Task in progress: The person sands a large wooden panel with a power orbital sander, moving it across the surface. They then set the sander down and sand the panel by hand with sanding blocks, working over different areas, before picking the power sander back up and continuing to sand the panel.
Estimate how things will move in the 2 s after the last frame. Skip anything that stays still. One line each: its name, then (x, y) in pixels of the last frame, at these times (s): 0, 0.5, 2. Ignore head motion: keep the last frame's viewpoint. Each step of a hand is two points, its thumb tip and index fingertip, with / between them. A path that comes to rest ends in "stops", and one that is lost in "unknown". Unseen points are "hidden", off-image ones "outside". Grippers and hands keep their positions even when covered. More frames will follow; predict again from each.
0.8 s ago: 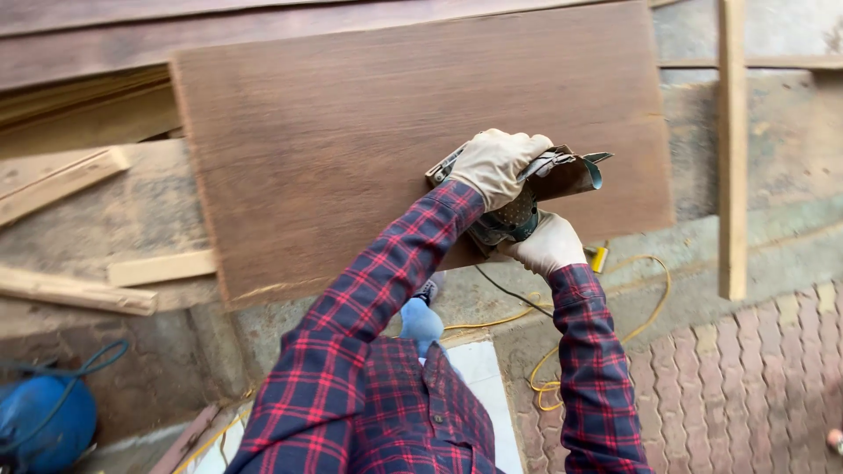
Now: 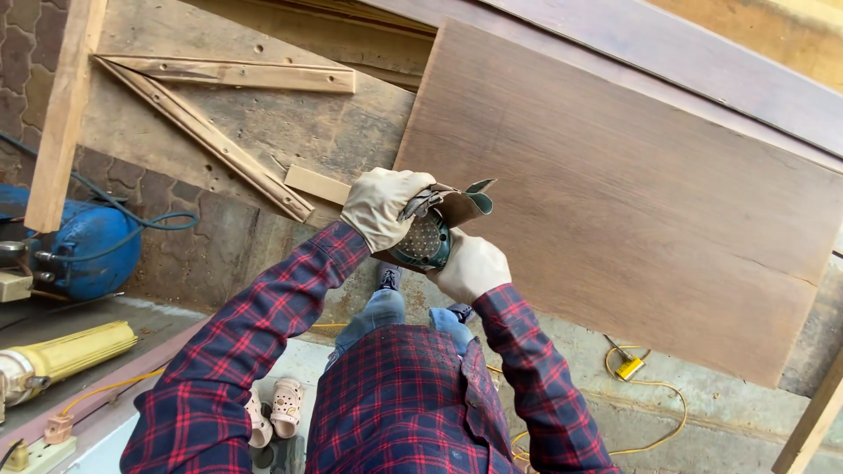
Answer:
dark green power sander with sandpaper: (428, 229) (479, 266) (678, 300)
left hand: (426, 203)/(436, 184) (502, 241)/(518, 232) (705, 268)/(729, 262)
right hand: (430, 272)/(448, 245) (449, 307)/(479, 292) (652, 338)/(658, 314)

